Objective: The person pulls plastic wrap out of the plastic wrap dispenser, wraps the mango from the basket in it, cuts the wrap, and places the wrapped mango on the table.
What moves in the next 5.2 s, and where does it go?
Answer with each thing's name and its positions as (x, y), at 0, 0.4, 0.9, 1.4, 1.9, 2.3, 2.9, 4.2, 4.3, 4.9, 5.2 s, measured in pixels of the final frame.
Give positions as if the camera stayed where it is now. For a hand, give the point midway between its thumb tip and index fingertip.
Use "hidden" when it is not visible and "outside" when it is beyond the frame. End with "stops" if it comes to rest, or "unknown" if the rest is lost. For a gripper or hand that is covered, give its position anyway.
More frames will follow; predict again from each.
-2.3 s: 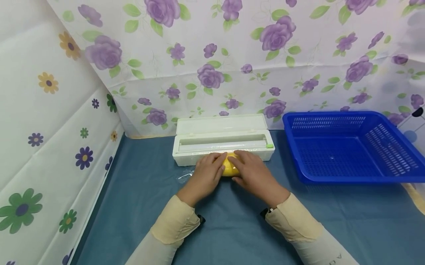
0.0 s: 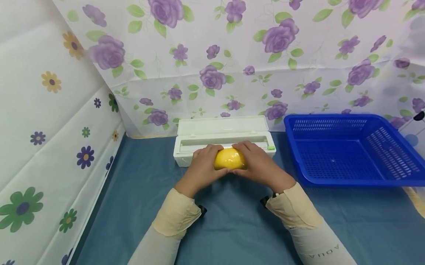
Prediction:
yellow mango: (229, 159) (229, 158) (229, 156) (230, 156) (230, 155) (230, 152) (230, 144) (228, 134) stops
clear plastic wrap sheet: (226, 152) (226, 152) (227, 151) (228, 151) (228, 151) (228, 149) (229, 144) (228, 138) stops
left hand: (224, 158) (223, 154) (221, 154) (217, 156) (217, 155) (217, 151) (217, 144) (217, 136) stops
right hand: (229, 158) (232, 156) (235, 155) (237, 154) (237, 154) (237, 151) (239, 143) (239, 134) stops

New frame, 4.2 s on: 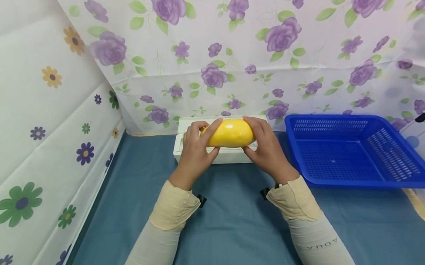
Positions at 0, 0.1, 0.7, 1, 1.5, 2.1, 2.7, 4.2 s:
right hand: (240, 133) (240, 132) (241, 132) (242, 131) (243, 130) (244, 130) (246, 130) (250, 132)

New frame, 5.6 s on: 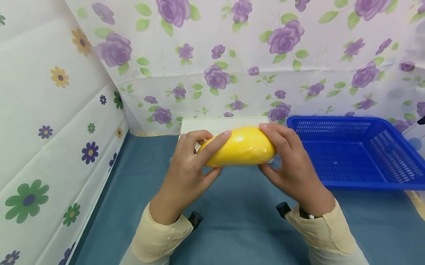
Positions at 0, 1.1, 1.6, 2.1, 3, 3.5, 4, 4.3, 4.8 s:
yellow mango: (238, 146) (241, 184) (241, 198) (240, 204) (235, 206) (232, 204) (230, 201) (229, 200) (228, 199)
clear plastic wrap sheet: (234, 146) (231, 163) (230, 170) (229, 174) (227, 174) (227, 173) stops
left hand: (223, 149) (228, 187) (229, 200) (228, 204) (228, 203) (227, 201) (227, 198) (225, 197) (215, 185)
right hand: (257, 144) (255, 180) (255, 194) (255, 201) (235, 205) (230, 201) (227, 199) (226, 197) (225, 195)

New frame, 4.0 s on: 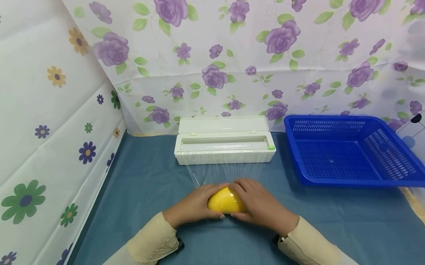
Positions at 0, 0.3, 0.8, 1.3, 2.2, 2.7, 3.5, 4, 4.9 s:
yellow mango: (228, 200) (227, 199) (226, 197) (227, 193) (231, 189) (232, 186) (231, 182) (232, 179) (230, 172)
clear plastic wrap sheet: (224, 172) (224, 171) (224, 169) (224, 167) (224, 165) (225, 164) (225, 161) stops
left hand: (225, 197) (223, 196) (214, 184) (223, 186) (226, 190) (227, 188) (226, 181) (225, 179) (223, 172)
right hand: (226, 198) (224, 196) (224, 194) (222, 190) (223, 186) (226, 182) (229, 180) (230, 177) (229, 173)

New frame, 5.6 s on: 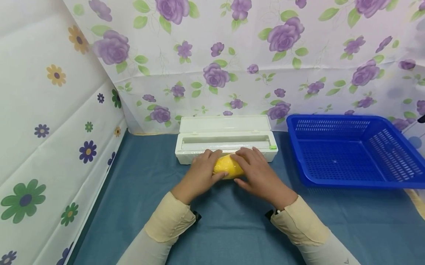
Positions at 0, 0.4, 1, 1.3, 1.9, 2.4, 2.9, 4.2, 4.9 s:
yellow mango: (229, 166) (228, 163) (227, 161) (229, 158) (230, 153) (230, 148) (228, 144) (226, 142) (225, 136)
clear plastic wrap sheet: (226, 157) (227, 156) (226, 155) (227, 154) (229, 152) (230, 148) (228, 145) (226, 143) (225, 139)
left hand: (223, 162) (221, 159) (218, 152) (218, 155) (218, 160) (218, 152) (214, 147) (211, 143) (211, 138)
right hand: (230, 167) (231, 163) (233, 160) (233, 159) (233, 154) (235, 149) (236, 143) (236, 140) (238, 134)

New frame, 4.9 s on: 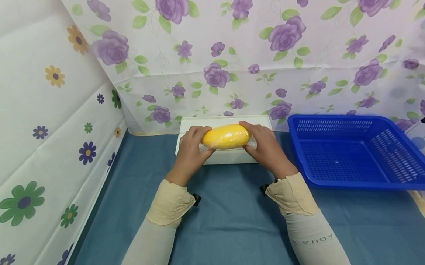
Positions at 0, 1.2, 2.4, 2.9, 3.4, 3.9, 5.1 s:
right hand: (238, 134) (239, 132) (241, 129) (244, 128) (246, 127) (247, 127) (251, 128)

